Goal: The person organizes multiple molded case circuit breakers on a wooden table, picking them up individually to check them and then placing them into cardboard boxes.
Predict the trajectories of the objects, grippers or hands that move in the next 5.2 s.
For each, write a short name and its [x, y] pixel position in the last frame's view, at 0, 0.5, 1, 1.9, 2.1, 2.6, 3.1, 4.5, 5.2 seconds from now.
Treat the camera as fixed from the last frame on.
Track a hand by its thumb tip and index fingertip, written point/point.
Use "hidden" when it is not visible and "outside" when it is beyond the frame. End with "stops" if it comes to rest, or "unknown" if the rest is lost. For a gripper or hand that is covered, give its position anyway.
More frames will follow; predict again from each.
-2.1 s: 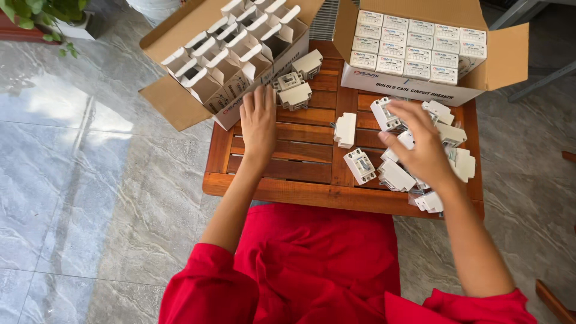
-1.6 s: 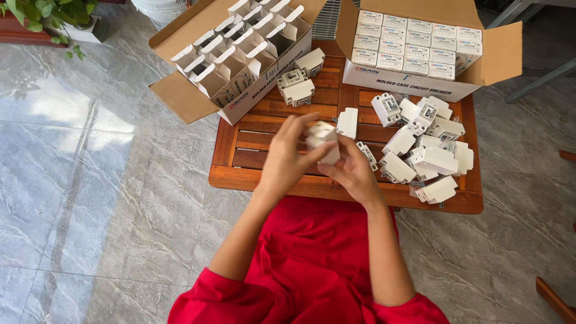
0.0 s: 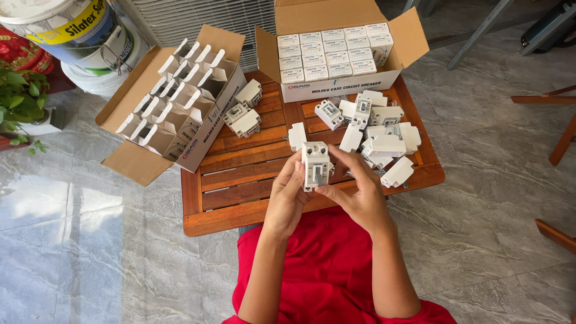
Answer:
white circuit breaker: [315, 166] [324, 177] [316, 175] [313, 177] [314, 177] [306, 172] [305, 168] [317, 173] [324, 167]
left hand: [299, 165]/[309, 148] [310, 172]/[318, 155] [300, 172]/[311, 159] [298, 167]/[319, 163] [297, 164]/[319, 160] [291, 161]/[313, 148] [293, 169]/[300, 149] [320, 195]/[293, 155] [327, 197]/[306, 156]
right hand: [319, 188]/[332, 145] [326, 180]/[332, 156] [309, 188]/[309, 154] [310, 194]/[308, 163] [310, 195]/[308, 165] [304, 193]/[303, 189] [313, 185]/[318, 155] [333, 177]/[324, 151] [331, 177]/[332, 149]

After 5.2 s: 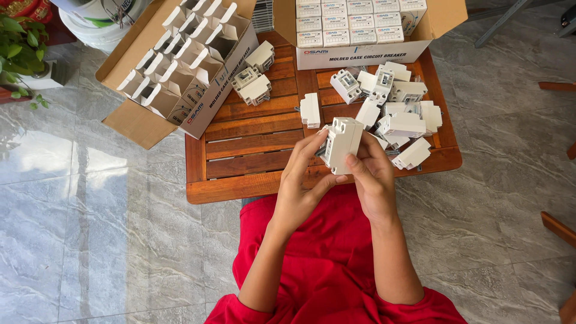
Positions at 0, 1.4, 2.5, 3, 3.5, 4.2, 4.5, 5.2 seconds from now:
white circuit breaker: [343, 145] [345, 159] [326, 160] [338, 153] [306, 161] [298, 165] [294, 167] [279, 160]
small white product box: [167, 103] [167, 103] [163, 106] [166, 102] [294, 163] [299, 170] [298, 168] [285, 159]
left hand: [344, 177]/[324, 131] [337, 175]/[363, 166] [165, 107]/[157, 108] [167, 99]/[151, 94] [293, 166]/[299, 148] [302, 176]/[302, 156] [296, 172]/[297, 151] [275, 166]/[280, 146]
right hand: [349, 156]/[351, 125] [369, 144]/[335, 139] [323, 173]/[328, 145] [338, 167]/[346, 139] [303, 175]/[309, 148] [304, 176]/[304, 159] [300, 177]/[299, 166] [359, 75]/[360, 83]

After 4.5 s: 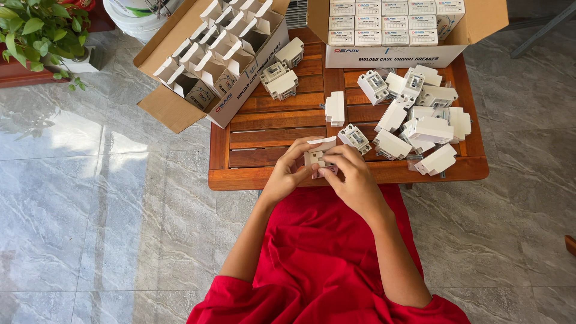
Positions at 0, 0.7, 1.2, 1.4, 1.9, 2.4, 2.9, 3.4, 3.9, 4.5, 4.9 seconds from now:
white circuit breaker: [316, 160] [301, 152] [299, 152] [297, 153] [295, 151] [295, 152] [294, 151] [293, 150] [295, 150] hidden hidden
small white product box: [320, 161] [307, 151] [304, 150] [302, 151] [300, 150] [299, 151] [298, 151] [295, 150] [297, 148] stops
small clear bag of screws: hidden hidden [373, 73] [365, 66] [342, 103] [328, 113] [308, 141] [303, 149] [305, 147] hidden hidden
small clear bag of screws: hidden hidden hidden [366, 78] [312, 124] stops
left hand: [317, 166]/[319, 145] [297, 158]/[303, 138] [296, 158]/[300, 139] [293, 159]/[299, 138] [291, 157]/[296, 133] [293, 157]/[296, 133] [291, 156]/[295, 133] [294, 157]/[287, 132] [296, 159]/[296, 151] [297, 156]/[296, 147] [301, 165]/[301, 155]
right hand: [321, 170]/[321, 159] [387, 75]/[388, 83] [371, 72]/[371, 75] [361, 66]/[366, 67] [339, 96]/[342, 100] [325, 105]/[321, 105] [314, 140]/[304, 134] [310, 147]/[300, 141] [317, 148]/[313, 136] [303, 147]/[299, 143] [304, 159]/[303, 154]

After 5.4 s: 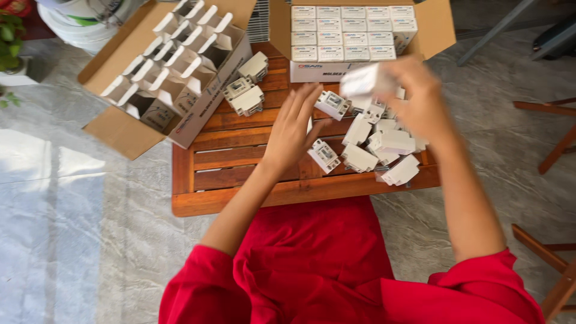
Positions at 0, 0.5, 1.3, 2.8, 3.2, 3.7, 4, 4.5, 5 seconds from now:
small white product box: [367, 84] [409, 33] [403, 44] stops
white circuit breaker: [248, 101] [248, 101] [248, 101] [261, 166] [264, 168] [286, 192] [297, 204] [292, 201] [292, 196]
left hand: [330, 120]/[322, 88] [330, 94]/[323, 59] [255, 180]/[257, 169] [252, 181]/[233, 156] [254, 183]/[246, 162] [268, 201]/[276, 177] [280, 212]/[288, 186] [273, 212]/[283, 182] [270, 206]/[280, 179]
right hand: [381, 90]/[381, 73] [407, 38]/[409, 12] [268, 135]/[269, 125] [259, 190]/[261, 166] [252, 198]/[270, 172] [279, 221]/[286, 186] [280, 231]/[283, 195] [296, 218]/[275, 199] [280, 235]/[277, 228]

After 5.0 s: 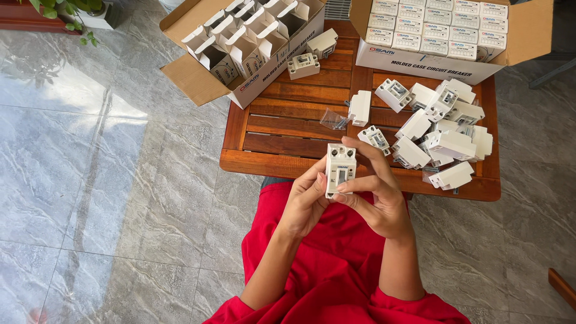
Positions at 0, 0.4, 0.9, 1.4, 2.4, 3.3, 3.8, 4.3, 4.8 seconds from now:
white circuit breaker: [341, 171] [328, 166] [337, 173] [338, 164] [341, 163] [342, 167] [341, 162] [337, 170] [343, 162]
left hand: [322, 173]/[334, 152] [316, 173]/[319, 150] [326, 175]/[329, 147] [332, 176]/[322, 144] [333, 179]/[325, 148] [327, 173]/[328, 143] [335, 179]/[328, 140] [330, 179]/[325, 144] [332, 179]/[321, 144]
right hand: [336, 196]/[337, 187] [339, 188]/[342, 160] [336, 201]/[346, 153] [351, 183]/[357, 158] [364, 170]/[358, 141] [343, 189]/[355, 144] [354, 179]/[350, 148] [347, 185]/[343, 152] [360, 171]/[351, 145]

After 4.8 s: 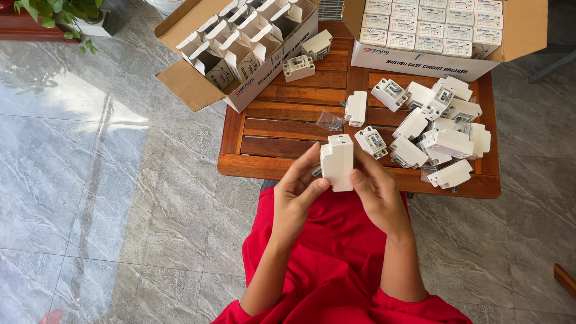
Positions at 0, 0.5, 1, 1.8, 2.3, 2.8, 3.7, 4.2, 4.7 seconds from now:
white circuit breaker: [337, 163] [345, 165] [340, 166] [344, 168] [350, 156] [329, 178] [338, 160] [360, 162] [372, 167]
left hand: [327, 181]/[314, 146] [332, 185]/[329, 154] [351, 195]/[331, 146] [352, 191]/[334, 149] [350, 185]/[333, 147] [335, 181]/[329, 151] [345, 180]/[323, 144] [362, 189]/[354, 155] [227, 71]/[215, 66]
right hand: [354, 171]/[345, 145] [343, 184]/[351, 154] [362, 161]/[347, 149] [360, 153]/[341, 155] [357, 162]/[359, 137] [333, 194]/[340, 175] [335, 181]/[350, 133] [353, 167]/[362, 140] [377, 162]/[371, 141]

